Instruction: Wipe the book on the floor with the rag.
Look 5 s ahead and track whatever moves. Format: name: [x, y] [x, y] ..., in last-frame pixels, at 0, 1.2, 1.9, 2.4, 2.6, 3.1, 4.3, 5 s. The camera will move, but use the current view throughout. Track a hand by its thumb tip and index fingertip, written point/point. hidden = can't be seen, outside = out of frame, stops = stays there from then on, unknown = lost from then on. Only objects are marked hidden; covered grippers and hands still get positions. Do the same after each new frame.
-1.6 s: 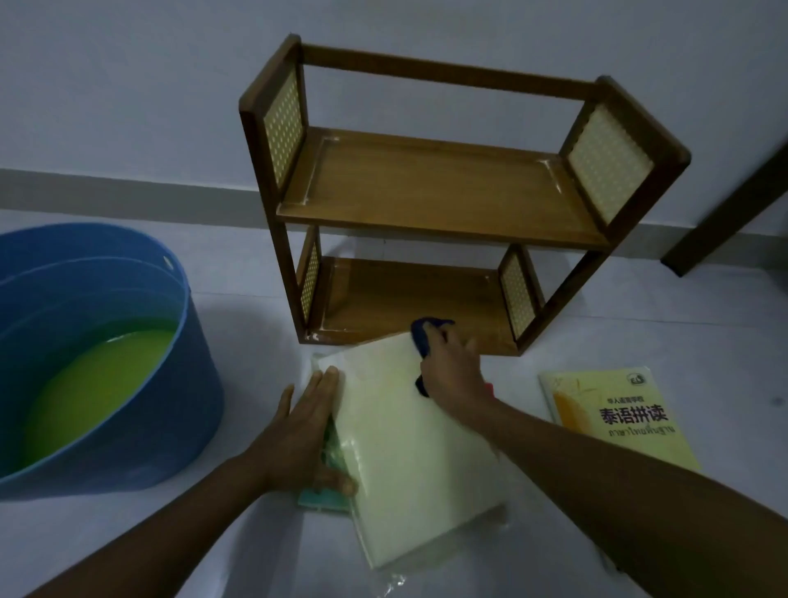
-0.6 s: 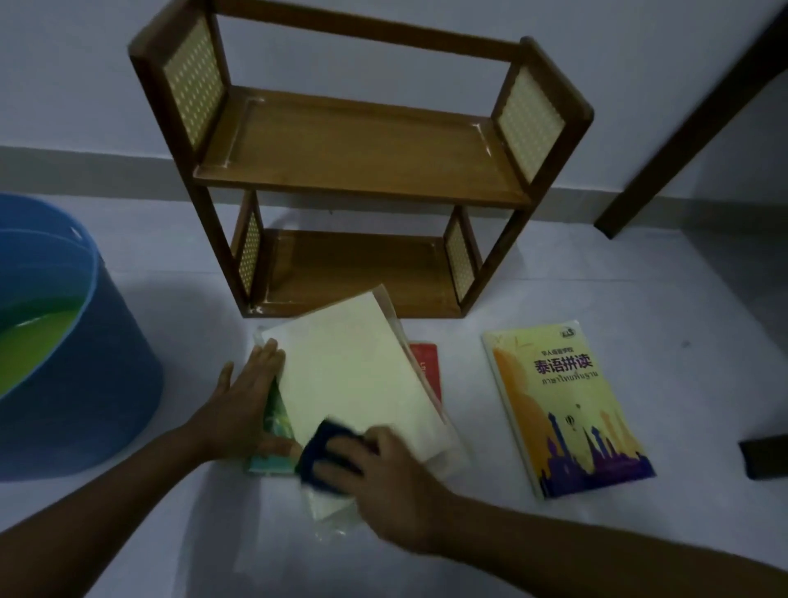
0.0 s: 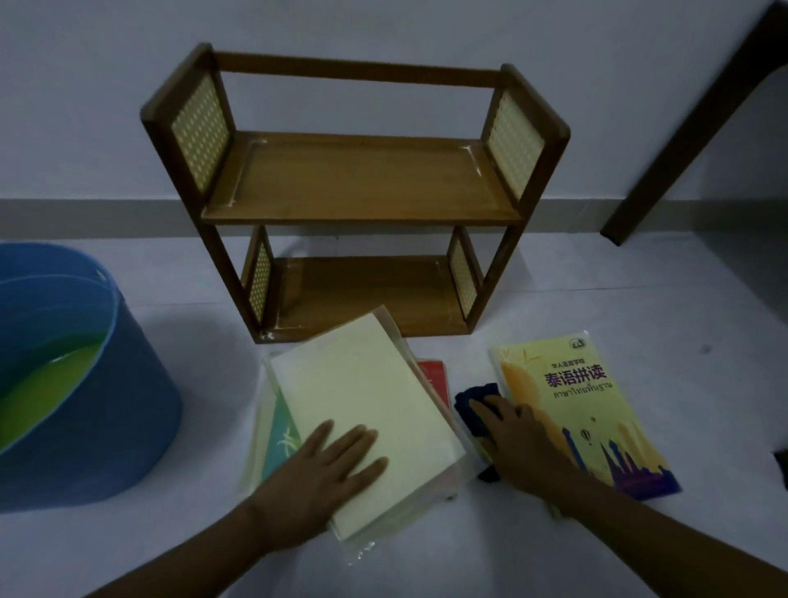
dark blue rag: [480, 419] [498, 459] [498, 459] [480, 416] [482, 411] [310, 464] [432, 410] [479, 429]
yellow book in clear plastic sleeve: [367, 422] [456, 356] [588, 422] [584, 413] stops
teal and red Thailand book: [283, 434] [283, 434] [283, 434] [283, 434] [283, 434] [283, 434] [283, 434] [368, 392]
left hand: [335, 517]/[379, 460] [401, 383]/[397, 362] [557, 407]/[552, 408] [368, 400]/[372, 375] [339, 422]/[310, 367] [299, 480]/[270, 385] [299, 484]/[269, 385] [338, 440]/[353, 410]
right hand: [479, 449]/[476, 398] [524, 361]/[534, 322] [622, 393]/[621, 379] [479, 498]/[484, 421] [481, 430]/[474, 394] [341, 497]/[304, 474] [452, 473]/[442, 414] [472, 428]/[480, 387]

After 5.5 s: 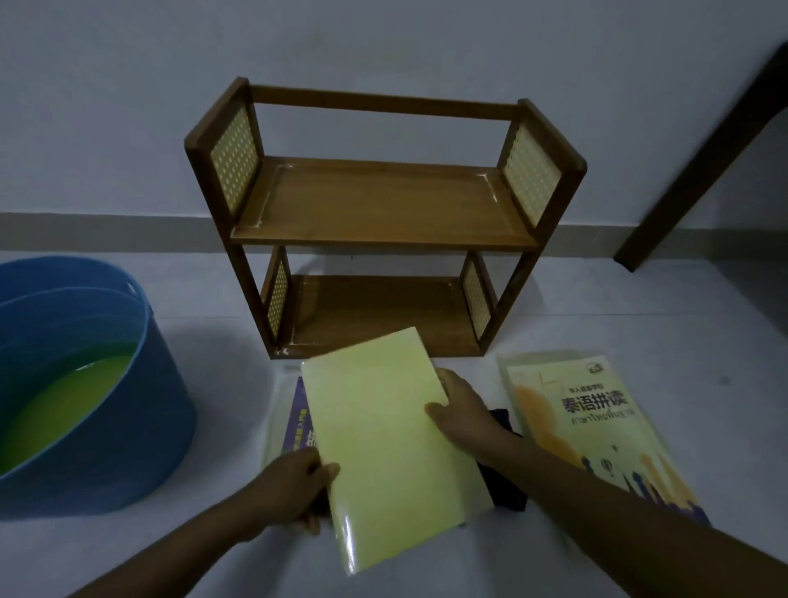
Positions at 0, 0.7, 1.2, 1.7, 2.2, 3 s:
dark blue rag: [506, 475] [481, 408] [392, 384] [363, 395] [484, 430] [494, 481]
teal and red Thailand book: [392, 444] [382, 451] [381, 455] [376, 455] [383, 453] [386, 382]
left hand: [337, 460]/[328, 485] [337, 489]/[315, 400] [338, 488]/[317, 398] [336, 488]/[314, 397] [351, 554]/[379, 470] [312, 374]/[325, 355]
right hand: [428, 399]/[425, 375] [487, 422]/[487, 384] [410, 404]/[393, 360] [375, 431]/[362, 376] [486, 441]/[492, 408] [434, 390]/[433, 366]

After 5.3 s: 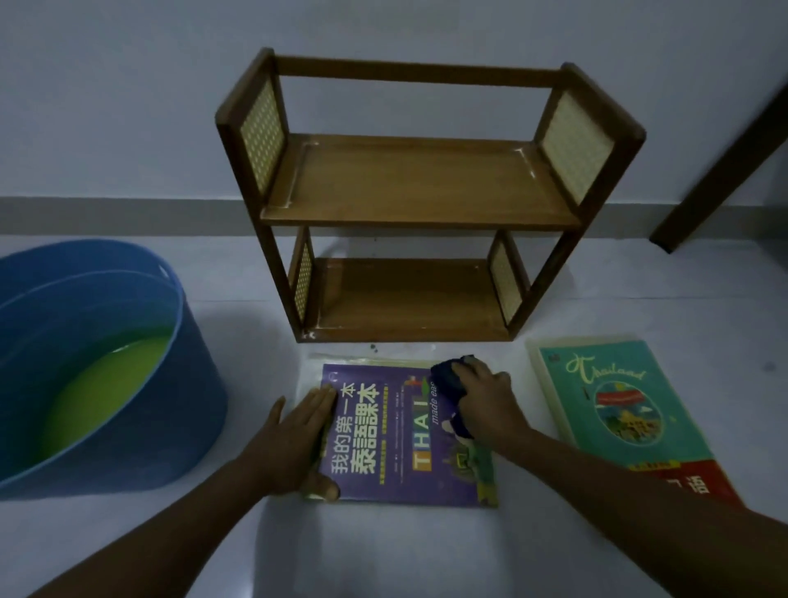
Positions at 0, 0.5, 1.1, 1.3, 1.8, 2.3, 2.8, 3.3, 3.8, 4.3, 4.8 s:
dark blue rag: [451, 387] [394, 370] [404, 449] [432, 462] [523, 437] [531, 446] [544, 466] [544, 466] [509, 416] [405, 386] [380, 364]
purple Thai textbook in plastic sleeve: [400, 434] [400, 434] [400, 434] [400, 434] [400, 434] [407, 400] [425, 378] [403, 439] [401, 453] stops
left hand: [350, 475]/[333, 382] [350, 484]/[331, 380] [349, 490]/[329, 386] [349, 489]/[330, 387] [400, 458]/[397, 437] [419, 455]/[413, 440] [378, 346]/[392, 352] [343, 453]/[355, 478] [347, 476]/[331, 385] [348, 475]/[332, 380] [351, 475]/[324, 371]
right hand: [452, 409]/[450, 369] [400, 393]/[391, 344] [411, 489]/[391, 430] [459, 494]/[433, 455] [521, 441]/[519, 400] [522, 444]/[516, 404] [493, 358]/[497, 342] [422, 370]/[423, 354] [511, 410]/[501, 386] [407, 390]/[406, 354] [387, 379]/[382, 335]

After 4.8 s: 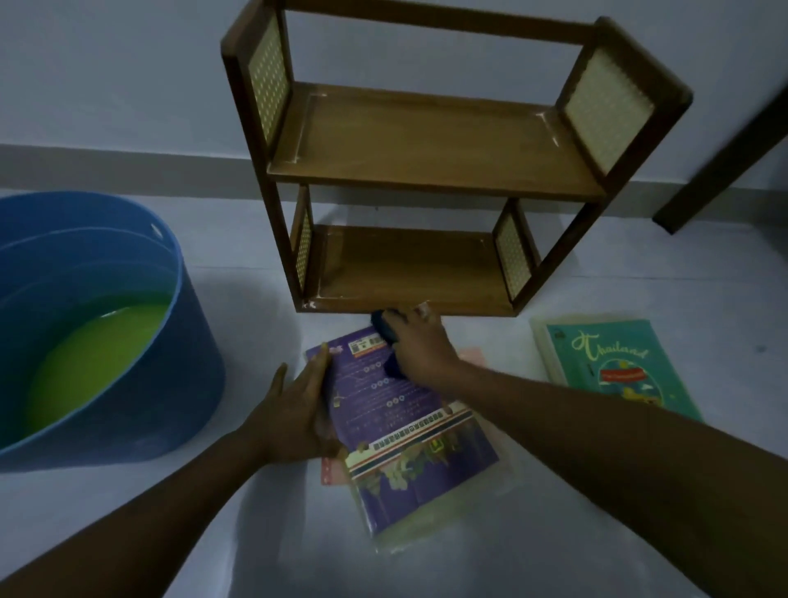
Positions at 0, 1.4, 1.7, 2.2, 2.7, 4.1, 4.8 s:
dark blue rag: [388, 337] [556, 439] [556, 439] [556, 439] [556, 439] [391, 387] [439, 412]
purple Thai textbook in plastic sleeve: [404, 425] [498, 318] [457, 342] [508, 355] [665, 409] [637, 405] [637, 405]
left hand: [357, 448]/[327, 344] [453, 268]/[466, 262] [390, 294]/[406, 285] [474, 334]/[451, 305] [619, 360]/[620, 354] [361, 485]/[344, 374] [363, 480]/[342, 372]
right hand: [391, 353]/[386, 308] [549, 382]/[542, 361] [502, 362]/[494, 340] [575, 358]/[582, 323] [699, 380]/[709, 355] [415, 414]/[381, 376] [446, 476]/[427, 412]

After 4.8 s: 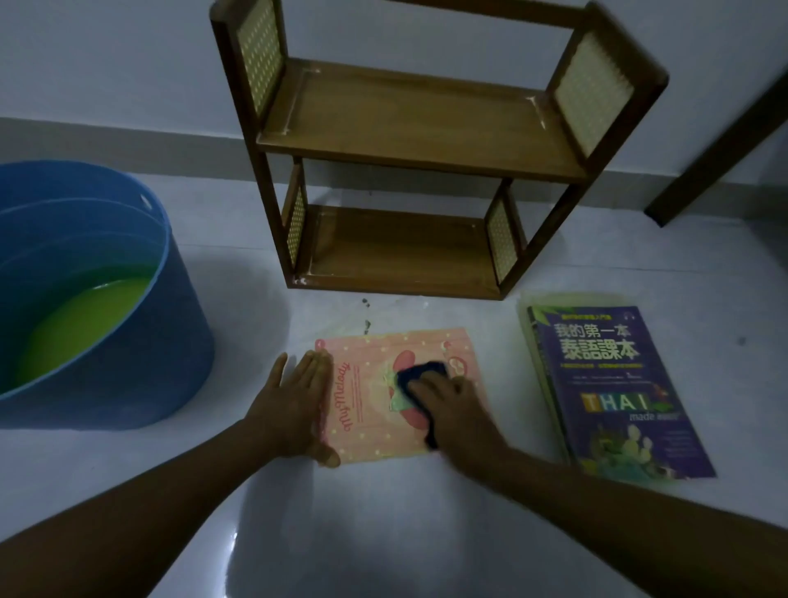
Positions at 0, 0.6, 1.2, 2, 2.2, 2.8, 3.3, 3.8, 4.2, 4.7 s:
dark blue rag: [422, 390] [497, 391] [509, 408] [497, 360] [407, 429] [364, 405] [364, 409] [422, 419] [517, 376] [517, 376]
pink My Melody booklet: [396, 395] [402, 388] [440, 309] [407, 394] [403, 394] [403, 395] [401, 393] [401, 393] [404, 391] [410, 381]
left hand: [346, 452]/[329, 349] [424, 449]/[425, 392] [401, 295]/[414, 306] [367, 425]/[354, 346] [367, 428]/[355, 347] [368, 424]/[356, 339] [367, 427]/[353, 338] [371, 426]/[350, 337] [366, 420]/[344, 333] [352, 423]/[359, 345]
right hand: [427, 451]/[411, 390] [502, 395]/[502, 357] [469, 340]/[480, 309] [503, 367]/[507, 348] [414, 484]/[392, 429] [381, 434]/[348, 394] [376, 437]/[350, 391] [459, 458]/[427, 410] [473, 404]/[463, 367] [458, 370]/[451, 355]

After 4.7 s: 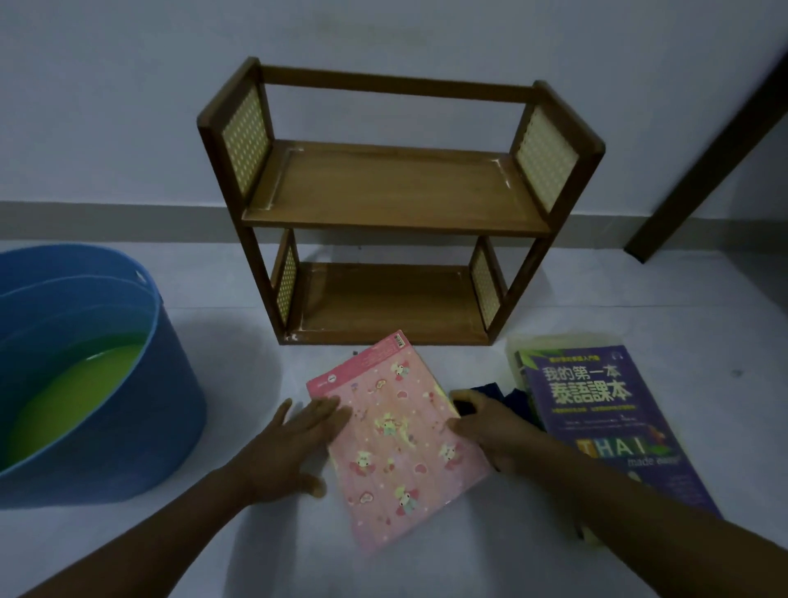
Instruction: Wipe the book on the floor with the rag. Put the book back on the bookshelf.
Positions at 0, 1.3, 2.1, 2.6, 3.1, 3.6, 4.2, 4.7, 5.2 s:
purple Thai textbook in plastic sleeve: [609, 429] [609, 429] [612, 442] [623, 442] [656, 430] [565, 346] [387, 404] [374, 423] [368, 436]
pink My Melody booklet: [398, 435] [377, 438] [390, 425] [390, 425] [390, 425] [390, 425] [390, 425] hidden hidden
left hand: [340, 484]/[347, 400] [345, 422]/[329, 421] [571, 389]/[562, 388] [593, 386]/[597, 380] [618, 382]/[615, 364] [499, 333]/[499, 295] [342, 412]/[333, 381] [337, 385]/[327, 389] [350, 406]/[347, 402]
right hand: [446, 421]/[439, 406] [432, 448]/[419, 439] [630, 409]/[648, 410] [636, 409]/[647, 406] [678, 387]/[672, 369] [602, 352]/[609, 313] [432, 410]/[442, 374] [406, 390]/[430, 372] [409, 408]/[407, 404]

